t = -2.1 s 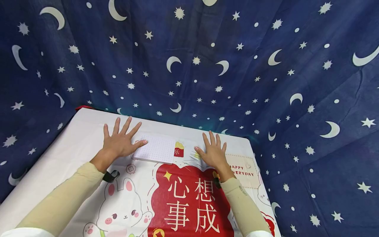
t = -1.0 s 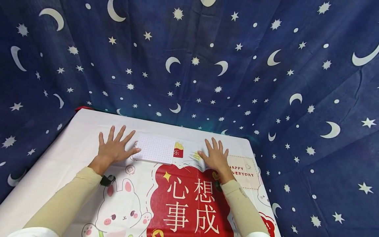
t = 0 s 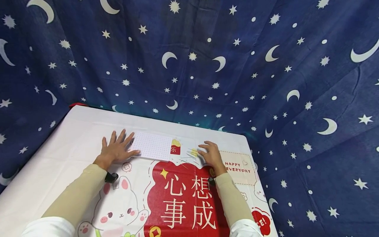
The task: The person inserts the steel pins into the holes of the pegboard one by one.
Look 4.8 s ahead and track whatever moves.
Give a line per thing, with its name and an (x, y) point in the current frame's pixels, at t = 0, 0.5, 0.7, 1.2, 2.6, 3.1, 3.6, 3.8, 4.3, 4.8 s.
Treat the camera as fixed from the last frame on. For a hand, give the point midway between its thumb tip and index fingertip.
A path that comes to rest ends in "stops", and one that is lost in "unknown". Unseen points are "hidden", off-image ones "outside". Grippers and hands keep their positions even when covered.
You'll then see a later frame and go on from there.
thin steel pin: hidden (196, 149) (194, 149) (192, 148) (191, 150) (192, 149) (193, 148) (193, 148) (192, 147) (190, 141)
right hand: (200, 149) (198, 149) (196, 150) (193, 149) (194, 151) (194, 150) (195, 150) (195, 150) (194, 148) (192, 142)

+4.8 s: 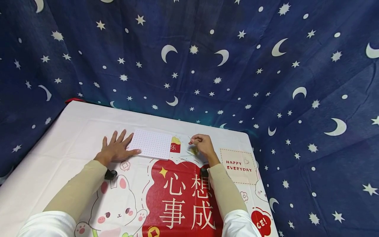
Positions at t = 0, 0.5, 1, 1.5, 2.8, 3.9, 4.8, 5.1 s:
thin steel pin: (190, 140) (189, 138) (185, 137) (183, 137) (173, 135) (162, 134) (154, 133) (152, 134)
right hand: (192, 141) (190, 137) (187, 134) (184, 134) (174, 133) (163, 133) (154, 131) (153, 132)

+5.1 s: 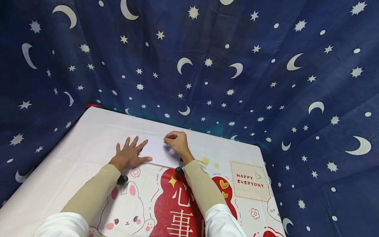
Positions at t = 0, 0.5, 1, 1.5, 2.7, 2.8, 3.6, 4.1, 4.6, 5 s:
right hand: (165, 139) (162, 139) (160, 139) (159, 139) (159, 139) (159, 139) (158, 140) (175, 137) (204, 147) (204, 159)

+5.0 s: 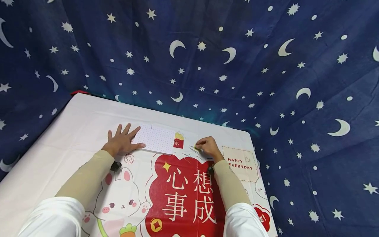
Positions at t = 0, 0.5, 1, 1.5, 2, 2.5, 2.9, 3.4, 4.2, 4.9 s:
thin steel pin: (194, 147) (194, 147) (193, 146) (188, 137) (175, 133) (163, 128) (158, 127) (156, 128) stops
right hand: (197, 146) (195, 148) (196, 146) (190, 138) (176, 133) (165, 126) (160, 125) (157, 127) stops

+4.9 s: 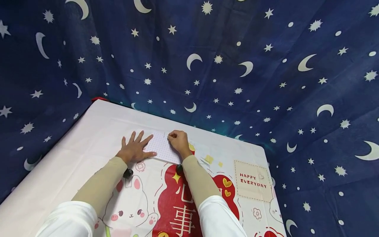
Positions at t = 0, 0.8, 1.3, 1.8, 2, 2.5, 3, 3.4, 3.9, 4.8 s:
thin steel pin: hidden hidden (204, 159) (204, 157) (205, 157) (203, 145) (191, 139) (185, 138) (176, 137) (173, 137)
right hand: (169, 137) (202, 146) (207, 158) (206, 158) (208, 157) (205, 147) (192, 139) (187, 136) (178, 134) (174, 136)

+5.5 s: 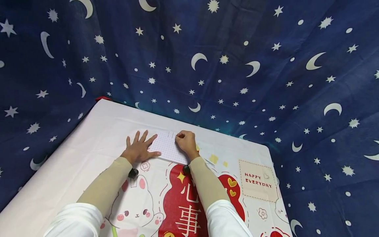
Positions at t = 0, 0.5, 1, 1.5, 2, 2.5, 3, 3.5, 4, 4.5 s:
thin steel pin: hidden hidden hidden (209, 161) (208, 160) (210, 162) (211, 159) (203, 148) (190, 144) (177, 139)
right hand: (177, 138) (176, 137) (184, 136) (213, 154) (211, 162) (212, 163) (212, 159) (205, 149) (192, 143) (178, 136)

